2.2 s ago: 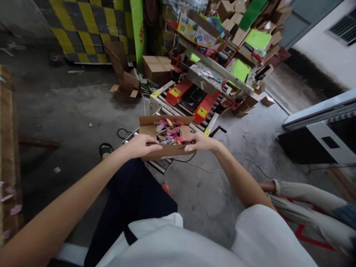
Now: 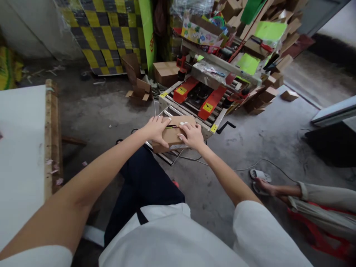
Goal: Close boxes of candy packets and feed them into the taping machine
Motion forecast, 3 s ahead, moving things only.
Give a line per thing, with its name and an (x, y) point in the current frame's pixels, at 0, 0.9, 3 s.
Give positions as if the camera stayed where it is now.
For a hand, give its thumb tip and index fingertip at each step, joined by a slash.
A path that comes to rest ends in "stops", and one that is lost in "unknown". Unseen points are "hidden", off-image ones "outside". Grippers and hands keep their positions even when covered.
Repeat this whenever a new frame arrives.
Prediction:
left hand: (166, 147)/(169, 119) (174, 134)/(175, 127) outside
right hand: (178, 134)/(179, 126) (179, 123)/(180, 114) (154, 147)/(155, 140)

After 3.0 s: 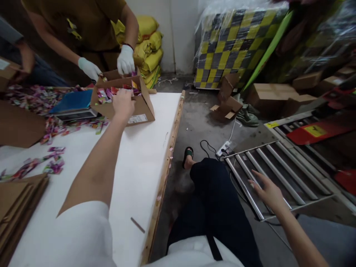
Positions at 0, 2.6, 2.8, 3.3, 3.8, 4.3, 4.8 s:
cardboard box of candy packets: (122, 99) (348, 195) outside (327, 189) (327, 196) (324, 202) (335, 197)
left hand: (137, 100)/(131, 96) (263, 151)/(263, 141) (295, 180)/(325, 169) (303, 181)/(305, 179) (300, 183)/(318, 161) (299, 184)/(282, 179) (311, 212)/(296, 170)
right hand: (248, 180)/(248, 172) outside (333, 233)/(342, 201) (318, 216)/(306, 200) (313, 193)/outside (310, 199)/(304, 189) (319, 181)/(312, 172)

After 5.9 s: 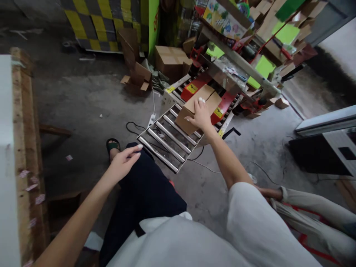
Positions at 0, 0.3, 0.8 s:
cardboard box of candy packets: (199, 109) (204, 102) (206, 102)
left hand: (144, 154)/(142, 149) (121, 163)/(123, 157) unknown
right hand: (186, 119)/(197, 101) (201, 106)/(213, 93) (163, 156)/(164, 148)

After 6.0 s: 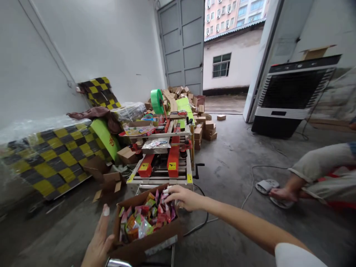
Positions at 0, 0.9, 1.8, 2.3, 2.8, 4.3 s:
cardboard box of candy packets: (147, 222) (151, 223) (150, 217) (153, 216) (153, 218) (157, 210)
left hand: (114, 234)/(107, 214) (150, 239)/(157, 214) (163, 249)/(161, 218) (166, 244)/(160, 215) (171, 243)/(160, 219) (158, 223)/(142, 213)
right hand: (178, 204)/(165, 204) (165, 224)/(161, 215) (165, 214)/(157, 203) (156, 210)/(155, 213) (147, 203)/(141, 197) (158, 222)/(157, 199)

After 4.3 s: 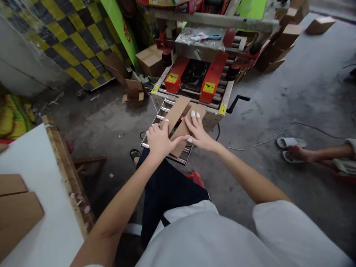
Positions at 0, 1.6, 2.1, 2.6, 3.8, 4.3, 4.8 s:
cardboard box of candy packets: (17, 211) (17, 211) outside outside hidden (164, 145) (176, 127)
left hand: (183, 135)/(167, 123) (55, 201)/(35, 196) outside outside unknown

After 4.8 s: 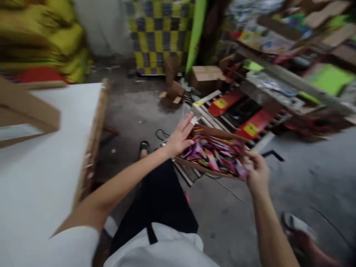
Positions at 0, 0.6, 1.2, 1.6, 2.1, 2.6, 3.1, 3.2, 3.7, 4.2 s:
cardboard box of candy packets: (214, 152) (210, 148) (209, 149) (208, 148) (206, 148) (206, 152) (208, 157) (213, 158) (217, 151) (234, 123)
left hand: (199, 141)/(200, 122) (207, 156)/(216, 145) (206, 169)/(218, 152) (207, 170)/(212, 152) (207, 171)/(211, 151) (207, 169)/(213, 152) (201, 169)/(207, 161) (196, 153)/(201, 146) (200, 149)/(196, 140) (185, 151)/(184, 141)
right hand: (246, 160)/(239, 151) (222, 181)/(220, 149) (221, 161)/(221, 150) (221, 153)/(223, 147) (214, 144)/(214, 146) (205, 135)/(203, 129) (206, 156)/(202, 147) (205, 156)/(202, 147) (199, 163)/(211, 146) (224, 124)/(233, 113)

